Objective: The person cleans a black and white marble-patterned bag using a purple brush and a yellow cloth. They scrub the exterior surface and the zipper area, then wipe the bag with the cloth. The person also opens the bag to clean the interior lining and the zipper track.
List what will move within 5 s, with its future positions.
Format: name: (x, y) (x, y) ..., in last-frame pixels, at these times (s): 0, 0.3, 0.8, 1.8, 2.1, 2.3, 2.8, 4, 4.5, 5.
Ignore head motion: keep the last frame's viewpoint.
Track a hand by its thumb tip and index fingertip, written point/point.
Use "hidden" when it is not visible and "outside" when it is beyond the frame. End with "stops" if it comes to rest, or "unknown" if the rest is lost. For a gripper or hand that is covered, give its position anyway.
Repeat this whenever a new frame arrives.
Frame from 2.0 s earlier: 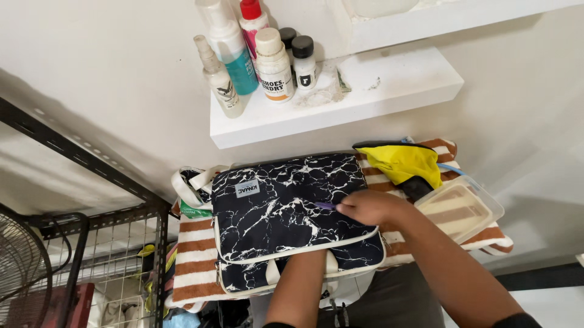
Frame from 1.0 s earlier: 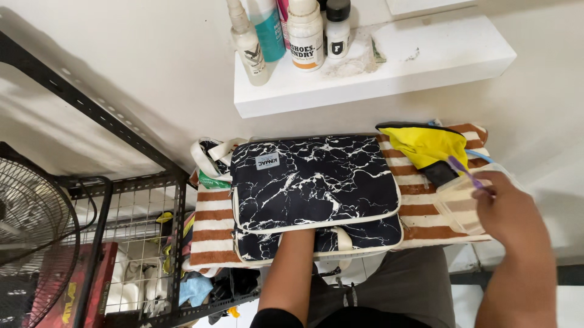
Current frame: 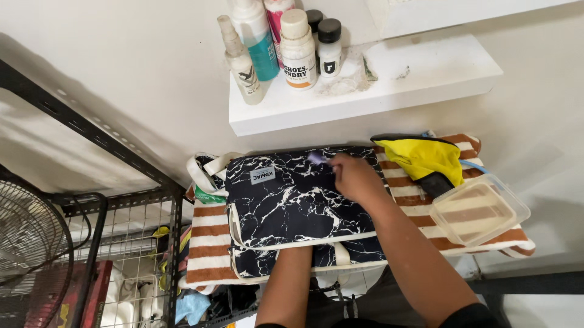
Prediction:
black and white marble-patterned bag: (308, 209) (310, 212) (310, 210) (312, 208) (309, 212) (311, 212) (309, 211) (312, 215) (311, 220) (318, 223)
purple toothbrush: (327, 161) (360, 159) (360, 151) (368, 173) (338, 189) (340, 176) (361, 182) (474, 210) (482, 213) (435, 214)
left hand: (287, 196)/(299, 189) (285, 197)/(296, 190) (281, 201)/(292, 193) (276, 213)/(286, 204) (280, 215)/(290, 206) (278, 216)/(288, 206) (278, 213)/(287, 204) (306, 206)/(296, 193) (288, 202)/(284, 201) (327, 152)/(347, 177)
right hand: (338, 184)/(334, 182) (357, 183)/(350, 183) (358, 178)/(354, 173) (374, 190)/(370, 187) (350, 205)/(345, 202) (345, 194)/(341, 193) (362, 203)/(357, 200) (491, 230)/(479, 216) (496, 226)/(489, 221) (458, 231)/(449, 227)

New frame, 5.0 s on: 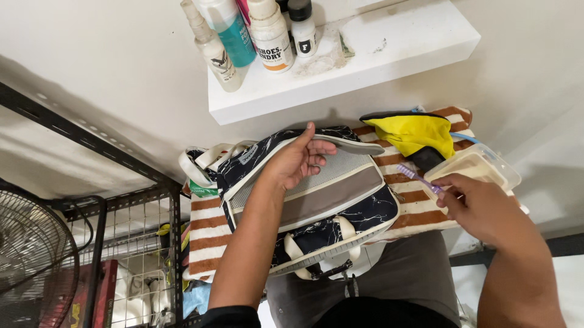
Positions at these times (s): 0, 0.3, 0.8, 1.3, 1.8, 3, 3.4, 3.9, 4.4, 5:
purple toothbrush: (423, 182) (384, 185) (362, 183) (349, 195) (353, 189) (388, 209) (334, 213) (332, 209) (329, 209) (317, 252)
left hand: (312, 129)/(334, 153) (318, 136)/(339, 161) (341, 181)/(336, 185) (325, 181)/(333, 186) (330, 174)/(339, 183) (286, 212)/(289, 213) (314, 203)/(317, 199) (311, 198)/(321, 193) (309, 191)/(317, 189) (263, 221)/(270, 205)
right hand: (447, 197)/(438, 194) (403, 198)/(397, 192) (367, 186)/(369, 186) (366, 208)/(368, 211) (363, 200)/(366, 202) (413, 222)/(404, 221) (347, 219)/(343, 222) (341, 219)/(340, 222) (338, 214)/(335, 218) (334, 254)/(326, 251)

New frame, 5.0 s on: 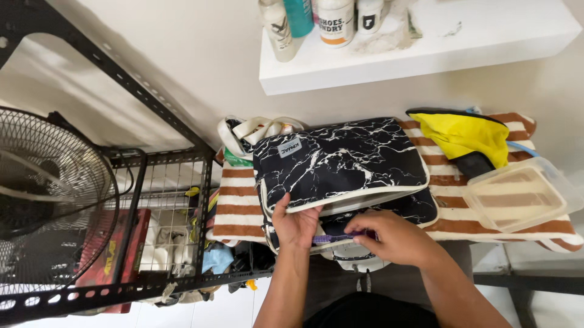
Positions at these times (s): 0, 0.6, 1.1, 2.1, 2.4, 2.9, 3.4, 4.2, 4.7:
purple toothbrush: (339, 238) (313, 211) (307, 210) (272, 172) (277, 196) (276, 200) (280, 192) (268, 183) (277, 188)
left hand: (290, 199)/(298, 184) (273, 207)/(289, 186) (272, 207)/(287, 187) (239, 205)/(271, 175) (239, 205)/(271, 175) stops
right hand: (357, 243)/(349, 239) (326, 227)/(331, 230) (326, 217)/(330, 224) (283, 182)/(287, 182) (286, 193)/(289, 191) (286, 195)/(290, 195) (289, 190)/(296, 196) (278, 189)/(289, 199) (288, 191)/(299, 200)

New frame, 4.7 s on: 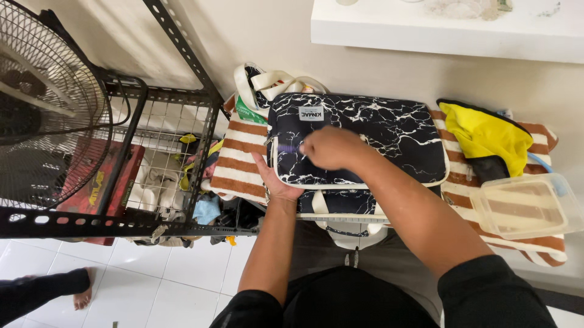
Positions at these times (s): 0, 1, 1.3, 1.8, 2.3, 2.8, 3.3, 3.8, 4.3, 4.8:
purple toothbrush: (296, 149) (437, 141) (535, 191) (521, 202) (481, 169) (460, 179) (455, 182) (457, 177) (483, 179) (479, 173)
left hand: (249, 156)/(294, 135) (277, 156)/(296, 139) (337, 151)/(349, 144) (451, 174)/(437, 175) (435, 162)/(442, 161) (441, 157)/(458, 161) (420, 162)/(452, 154) (418, 163)/(450, 155) (426, 165)/(459, 154) (406, 189)/(445, 168)
right hand: (308, 153)/(316, 165) (447, 164)/(435, 150) (544, 214)/(546, 203) (541, 220)/(530, 215) (488, 187)/(491, 186) (465, 193)/(468, 195) (473, 192)/(477, 195) (475, 189)/(481, 194) (486, 195)/(489, 201) (487, 189)/(491, 194)

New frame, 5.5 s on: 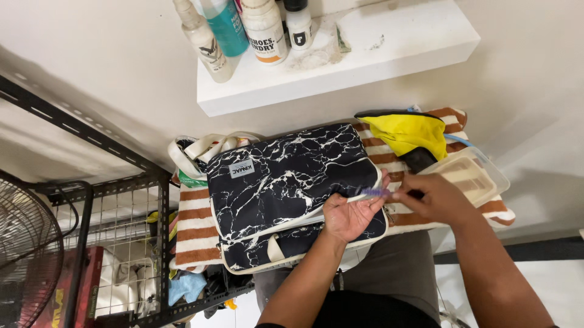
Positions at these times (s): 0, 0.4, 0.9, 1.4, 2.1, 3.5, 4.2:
purple toothbrush: (385, 193) (384, 192) (389, 180) (396, 171) (390, 182) (378, 198) (372, 202)
left hand: (342, 205)/(371, 173) (347, 209)/(377, 183) (355, 213)/(383, 191) (373, 198)/(384, 187) (373, 206)/(385, 188) (354, 205)/(373, 184) (350, 200)/(374, 185)
right hand: (401, 190)/(408, 191) (402, 190)/(410, 194) (399, 190)/(408, 188) (396, 164)/(410, 178) (401, 162)/(416, 177) (393, 174)/(407, 189) (388, 181)/(400, 191)

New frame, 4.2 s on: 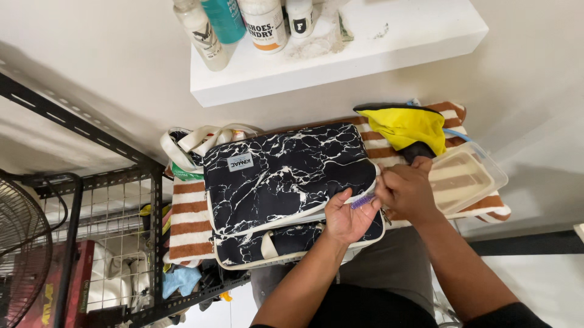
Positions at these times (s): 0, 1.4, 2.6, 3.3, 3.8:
purple toothbrush: (370, 197) (394, 165) (398, 166) (381, 173) (388, 166)
left hand: (347, 195)/(372, 180) (350, 197)/(364, 186) (371, 194)/(367, 178) (363, 199)/(364, 181) (354, 207)/(358, 186)
right hand: (386, 176)/(398, 186) (403, 149)/(417, 165) (410, 155)/(421, 169) (393, 163)/(406, 174) (397, 152)/(409, 167)

